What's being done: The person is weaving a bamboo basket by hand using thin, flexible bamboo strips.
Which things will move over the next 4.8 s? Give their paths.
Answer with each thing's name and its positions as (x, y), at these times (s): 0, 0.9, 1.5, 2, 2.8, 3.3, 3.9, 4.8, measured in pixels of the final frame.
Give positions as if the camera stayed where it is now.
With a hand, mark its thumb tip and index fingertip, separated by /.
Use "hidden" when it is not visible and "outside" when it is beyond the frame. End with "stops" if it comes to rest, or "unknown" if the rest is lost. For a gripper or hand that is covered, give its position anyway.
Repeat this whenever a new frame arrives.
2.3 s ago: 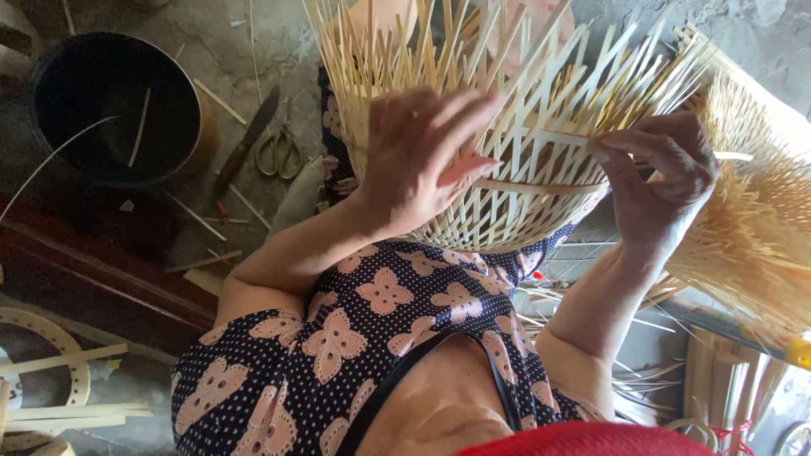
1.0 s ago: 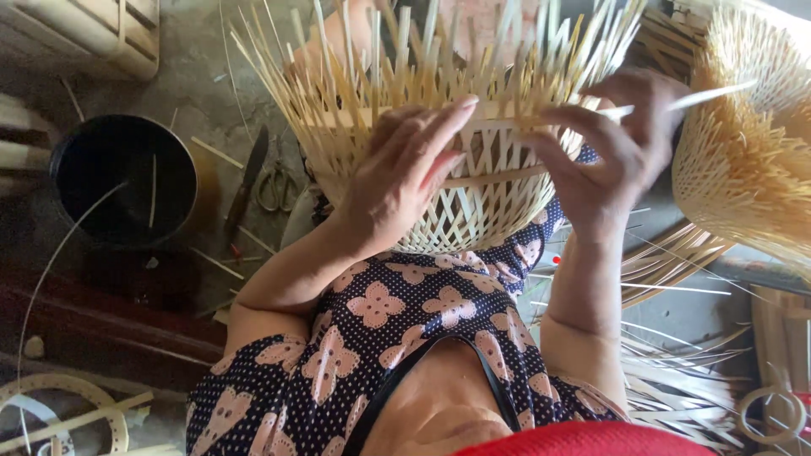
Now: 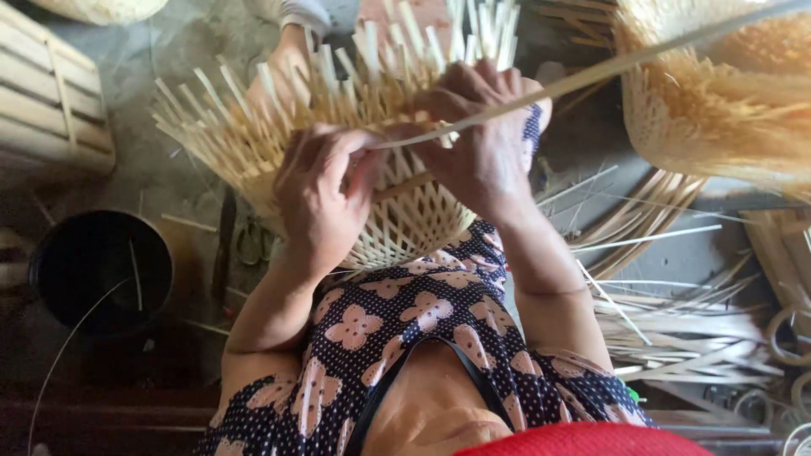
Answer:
partly woven bamboo basket: (374, 158) (351, 167) (373, 158) (374, 157) (369, 156) (362, 161) (336, 162) (346, 166)
long thin bamboo weaving strip: (545, 94) (472, 109) (519, 93) (530, 98) (521, 85) (483, 100) (444, 100) (478, 95)
right hand: (407, 124)/(414, 110) (439, 142)/(442, 121) (486, 101)/(497, 80) (432, 103)/(448, 101) (483, 87)/(496, 72) (420, 108)/(413, 83) (391, 100)/(379, 67) (395, 114)/(391, 82)

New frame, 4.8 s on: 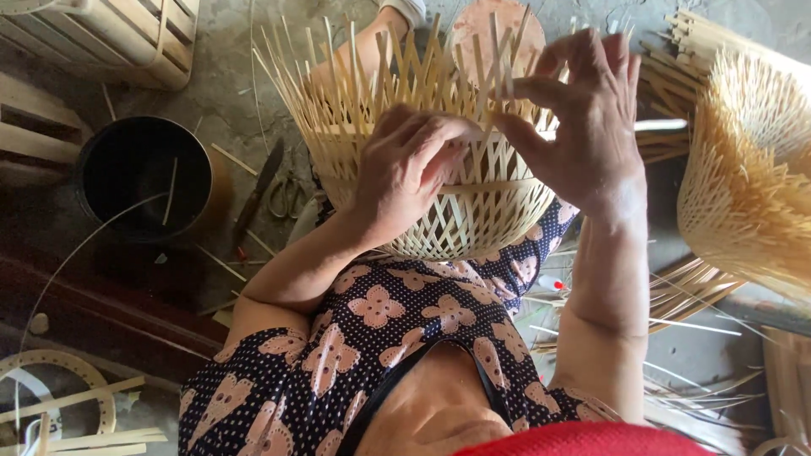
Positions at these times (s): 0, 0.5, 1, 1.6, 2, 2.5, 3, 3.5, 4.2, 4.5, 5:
partly woven bamboo basket: (437, 155) (441, 151) (438, 151) (436, 151) (428, 146) (434, 143) (434, 146) (426, 145) (421, 143) (436, 132) (444, 127)
long thin bamboo weaving strip: (596, 127) (594, 120) (624, 129) (623, 123) (626, 104) (623, 126) (624, 114) (618, 121) (564, 122) stops
left hand: (461, 146)/(465, 128) (463, 149)/(462, 133) (462, 150)/(458, 130) (471, 158)/(433, 77) (457, 170)/(425, 116) (453, 171)/(393, 94) (432, 140)/(404, 87) (425, 144)/(358, 59) (322, 104)/(312, 88) (324, 97)/(309, 77) (327, 99)/(317, 82)
right hand: (499, 121)/(511, 89) (495, 118)/(506, 92) (471, 112)/(484, 81) (447, 116)/(473, 83) (443, 113)/(464, 97) (444, 121)/(439, 91) (437, 104)/(453, 84) (427, 112)/(444, 73) (499, 115)/(561, 25) (574, 109)/(634, 51) (650, 120)/(676, 95)

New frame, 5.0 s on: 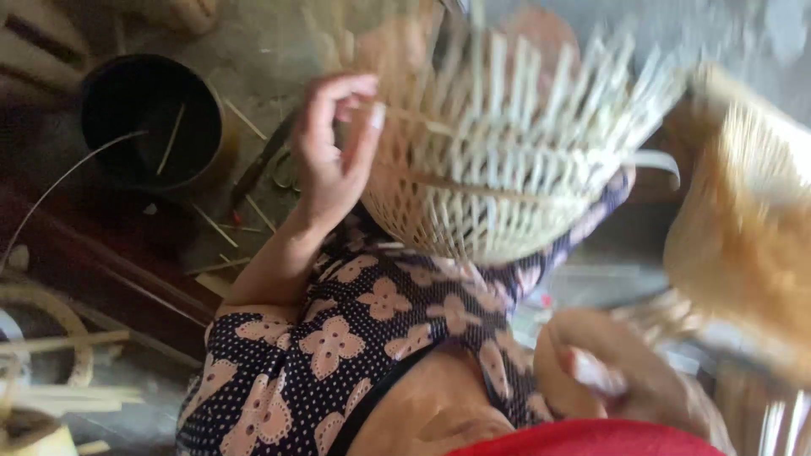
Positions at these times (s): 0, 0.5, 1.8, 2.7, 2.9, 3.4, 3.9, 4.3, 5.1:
partly woven bamboo basket: (488, 155) (470, 163) (490, 173) (492, 180) (490, 178) (491, 179) (495, 180) (495, 179) (484, 178)
long thin bamboo weaving strip: (583, 157) (583, 157) (592, 163) (629, 202) (630, 199) (621, 199) (628, 192) (612, 190) (610, 226)
left hand: (373, 104)/(368, 85) (310, 95)/(318, 92) (461, 173)/(455, 154) (492, 183)/(506, 160) (490, 182)/(503, 163) (494, 173)/(493, 159) (495, 178)/(511, 160) (496, 175)/(501, 158) (494, 193)/(488, 157)
right hand: (666, 176)/(692, 157) (651, 212)/(648, 191) (623, 196)/(643, 158) (544, 165)/(615, 132) (553, 165)/(567, 151) (584, 147)/(603, 147) (561, 159)/(572, 156) (522, 153)/(535, 143) (515, 166)/(533, 159)

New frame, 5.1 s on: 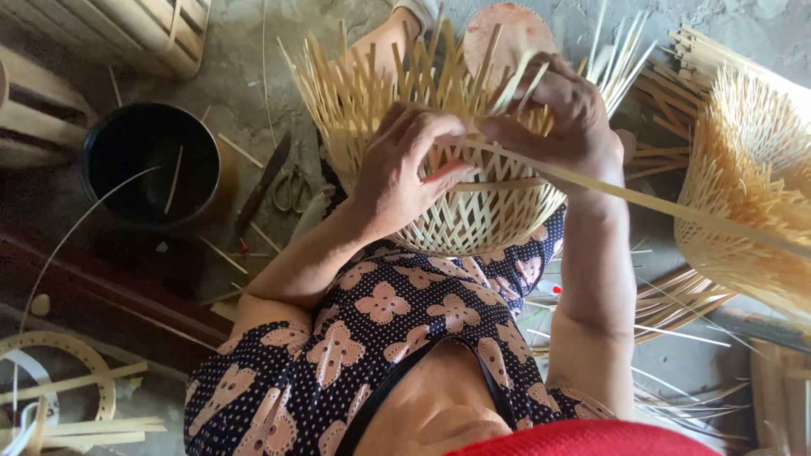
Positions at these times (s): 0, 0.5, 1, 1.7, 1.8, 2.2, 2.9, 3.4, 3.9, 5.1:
partly woven bamboo basket: (456, 149) (450, 151) (453, 152) (458, 151) (458, 150) (458, 150) (458, 161) (471, 158) (472, 151) (499, 163)
long thin bamboo weaving strip: (608, 189) (588, 106) (615, 95) (620, 128) (619, 130) (611, 131) (599, 126) (644, 153) (655, 134) (578, 139)
left hand: (470, 164)/(455, 128) (467, 144)/(456, 133) (461, 138)/(462, 135) (461, 141)/(463, 123) (460, 139)/(463, 123) (459, 134)/(459, 112) (479, 161)/(476, 122) (464, 162)/(473, 129) (468, 154)/(499, 126) (488, 154)/(478, 151)
right hand: (483, 132)/(500, 123) (499, 139)/(508, 134) (494, 151)/(489, 143) (544, 118)/(560, 124) (557, 127)/(568, 127) (552, 126)/(567, 136) (532, 146)/(545, 145) (648, 180)/(645, 175) (561, 155)/(580, 124) (507, 145)/(512, 127)

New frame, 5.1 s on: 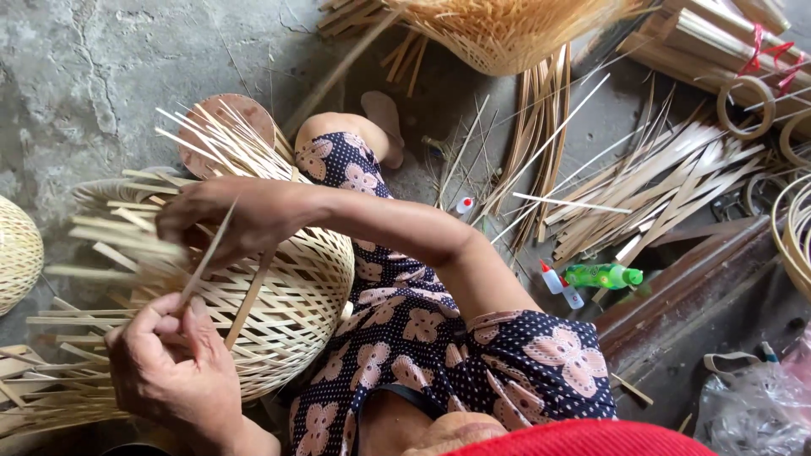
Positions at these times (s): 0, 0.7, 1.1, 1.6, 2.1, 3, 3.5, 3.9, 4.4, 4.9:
partly woven bamboo basket: (215, 291) (210, 292) (226, 283) (212, 288) (172, 333) (166, 343) (185, 327) (182, 331) (168, 346) (185, 336)
long thin bamboo weaving strip: (234, 203) (252, 131) (261, 118) (206, 180) (102, 297) (44, 331) (139, 254) (135, 307) (102, 340) (132, 325)
left hand: (193, 307)/(182, 319) (181, 303)/(169, 322) (183, 304)/(175, 316) (179, 322)/(154, 318) (189, 301)/(162, 309) (164, 302)/(148, 312) (195, 313)/(139, 323) (160, 304)/(120, 317) (186, 343)/(102, 374) (234, 310)/(128, 348)
right hand: (201, 277)/(191, 260) (177, 291)/(172, 268) (190, 295)/(174, 266) (192, 307)/(158, 288) (182, 308)/(171, 276) (186, 290)/(174, 283) (224, 230)/(239, 211) (211, 240)/(233, 216) (203, 245)/(218, 229) (216, 246)/(235, 226)

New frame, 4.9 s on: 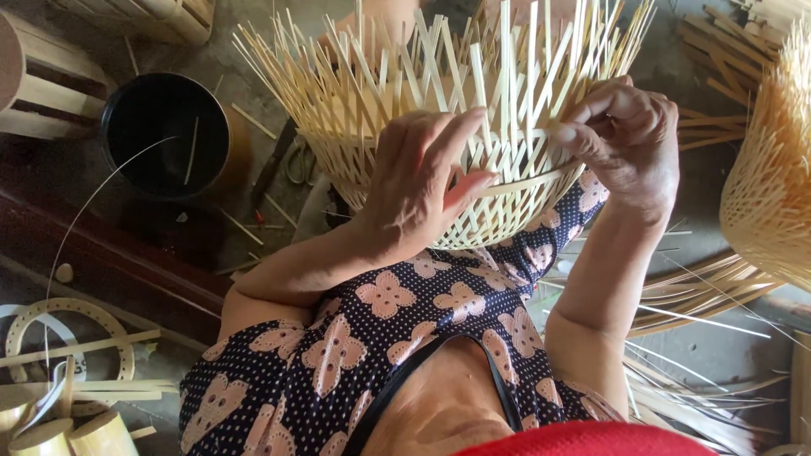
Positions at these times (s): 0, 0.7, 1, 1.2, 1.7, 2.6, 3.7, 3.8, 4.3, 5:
partly woven bamboo basket: (450, 142) (451, 144) (462, 135) (463, 140) (421, 147) (415, 150) (450, 131) (457, 111) (455, 136) (471, 135)
long thin bamboo weaving strip: (558, 132) (547, 135) (534, 131) (535, 133) (480, 165) (459, 150) (569, 146) (569, 146) (562, 139) (577, 147)
left hand: (497, 176)/(470, 115) (414, 114)/(406, 103) (405, 116)/(392, 115) (381, 108)/(367, 80) (413, 140)/(392, 126) (343, 105)/(316, 67) (303, 76)/(309, 67) (296, 78)/(298, 70) (457, 161)/(407, 104) (462, 163)/(434, 121)
right hand: (558, 129)/(575, 133) (561, 126)/(578, 127) (564, 123)/(582, 120) (572, 124)/(585, 121) (411, 129)/(422, 79) (515, 123)/(590, 73) (578, 169)/(617, 126) (589, 156)/(620, 117) (561, 119)/(583, 117) (541, 132)/(579, 143)

